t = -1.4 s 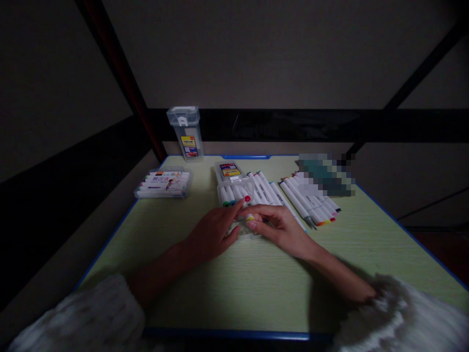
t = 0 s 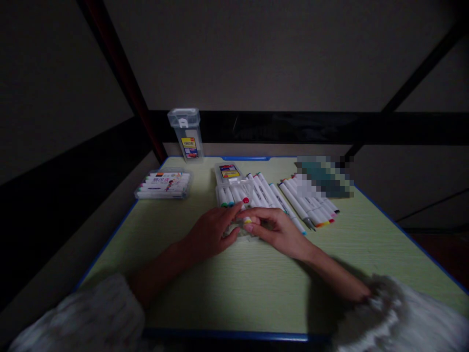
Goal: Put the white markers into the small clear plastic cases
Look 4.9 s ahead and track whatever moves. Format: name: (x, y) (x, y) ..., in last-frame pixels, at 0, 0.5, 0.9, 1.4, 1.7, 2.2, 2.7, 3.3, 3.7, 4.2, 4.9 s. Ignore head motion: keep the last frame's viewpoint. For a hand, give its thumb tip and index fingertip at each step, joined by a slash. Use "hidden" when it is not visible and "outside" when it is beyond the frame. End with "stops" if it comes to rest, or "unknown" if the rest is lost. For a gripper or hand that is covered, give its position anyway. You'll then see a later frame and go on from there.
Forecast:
white marker with yellow cap: (242, 209) (242, 210) (241, 211) (240, 211) (240, 211) (241, 210) (239, 204) (240, 204) (239, 202) (237, 199) (236, 196)
left hand: (238, 228)/(245, 206) (238, 231)/(245, 205) (229, 219)/(242, 208) (231, 218)/(242, 208) stops
right hand: (244, 226)/(235, 219) (242, 228)/(233, 221) (242, 229)/(232, 222) (241, 229)/(231, 223) (241, 229)/(231, 222) (242, 227)/(232, 220) (243, 225)/(242, 214) (243, 224)/(240, 218) (246, 221)/(240, 213) (247, 219)/(235, 206) (246, 221)/(237, 202)

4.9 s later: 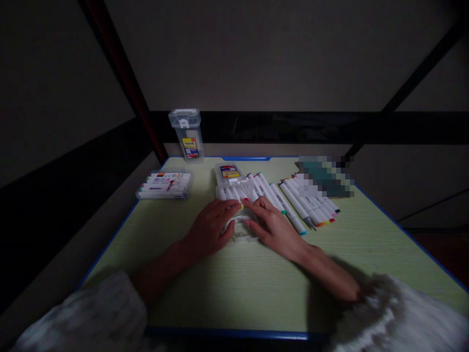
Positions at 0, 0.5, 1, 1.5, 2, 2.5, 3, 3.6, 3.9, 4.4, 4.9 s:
left hand: (234, 220)/(244, 208) (235, 221)/(245, 204) (233, 220)/(243, 201) (241, 242)/(242, 236) (242, 242)/(242, 241) stops
right hand: (246, 221)/(237, 202) (246, 221)/(236, 201) (247, 222)/(237, 201) (249, 221)/(243, 209) (251, 220)/(251, 226) (252, 221)/(251, 227) (252, 219)/(251, 225) (279, 201)/(276, 204) (284, 199)/(279, 202) (276, 201)/(276, 204) (266, 207)/(271, 210)

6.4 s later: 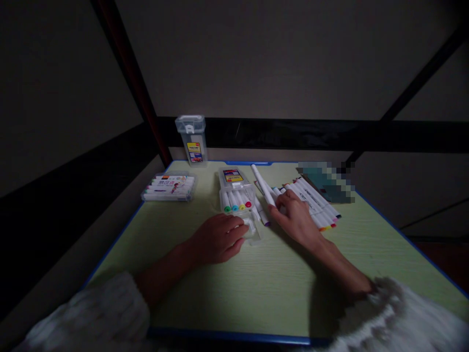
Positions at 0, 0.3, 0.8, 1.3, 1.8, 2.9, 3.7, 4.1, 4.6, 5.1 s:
white marker with dark blue cap: (264, 188) (268, 175) (243, 187) (236, 203) (242, 206) (253, 218) (257, 222) (261, 225) (258, 221) (251, 216)
left hand: (242, 237)/(247, 231) (235, 227)/(247, 214) (233, 223)/(237, 199) (232, 222)/(239, 195) (233, 224)/(239, 198) (237, 228)/(250, 205) (239, 232)/(253, 211) (242, 236)/(256, 212) (244, 238)/(253, 208) (240, 228)/(250, 208)
right hand: (270, 205)/(276, 213) (273, 200)/(278, 207) (263, 217)/(266, 220) (263, 222)/(264, 223) (267, 226)/(260, 220) (276, 238)/(265, 231) (280, 245)/(269, 240) (281, 248)/(271, 244) (271, 241)/(266, 239) (258, 243)/(255, 230)

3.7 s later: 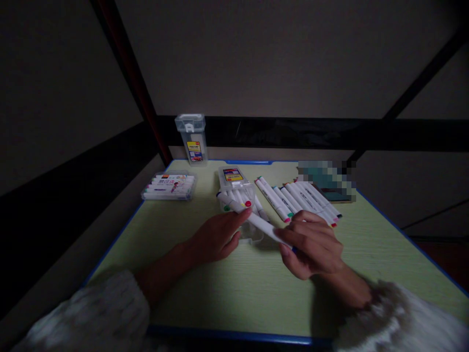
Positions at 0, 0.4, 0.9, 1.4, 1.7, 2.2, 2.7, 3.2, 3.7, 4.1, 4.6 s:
white marker with dark blue cap: (256, 221) (259, 224) (256, 220) (249, 215) (245, 213) (240, 210) stops
left hand: (239, 231)/(253, 210) (241, 235)/(255, 211) (243, 237)/(252, 207) (239, 227)/(250, 207) (236, 234)/(247, 223) (234, 238)/(247, 233) (236, 242)/(250, 237) (235, 241)/(250, 236) (234, 240)/(247, 236) (234, 240)/(247, 235) (233, 237)/(247, 232)
right hand: (279, 245)/(269, 239) (280, 247)/(270, 243) (270, 241)/(265, 238) (257, 242)/(255, 230) (253, 242)/(249, 225) (254, 232)/(239, 218) (256, 228)/(237, 215) (254, 230)/(238, 215) (256, 228)/(238, 213) (255, 228)/(238, 215) (256, 227)/(243, 218)

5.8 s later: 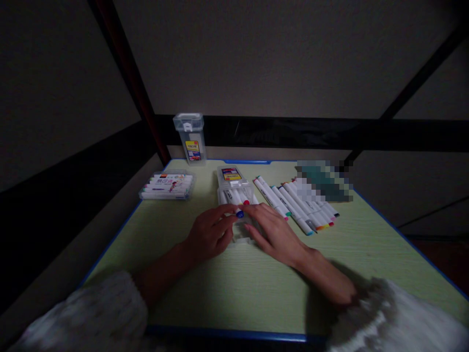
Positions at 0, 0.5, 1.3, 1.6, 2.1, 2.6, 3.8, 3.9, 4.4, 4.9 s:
left hand: (229, 224)/(240, 221) (227, 218)/(236, 216) (227, 216)/(234, 214) (226, 215)/(233, 214) stops
right hand: (246, 227)/(237, 210) (243, 229)/(234, 205) (240, 228)/(231, 201) (240, 228)/(232, 202) stops

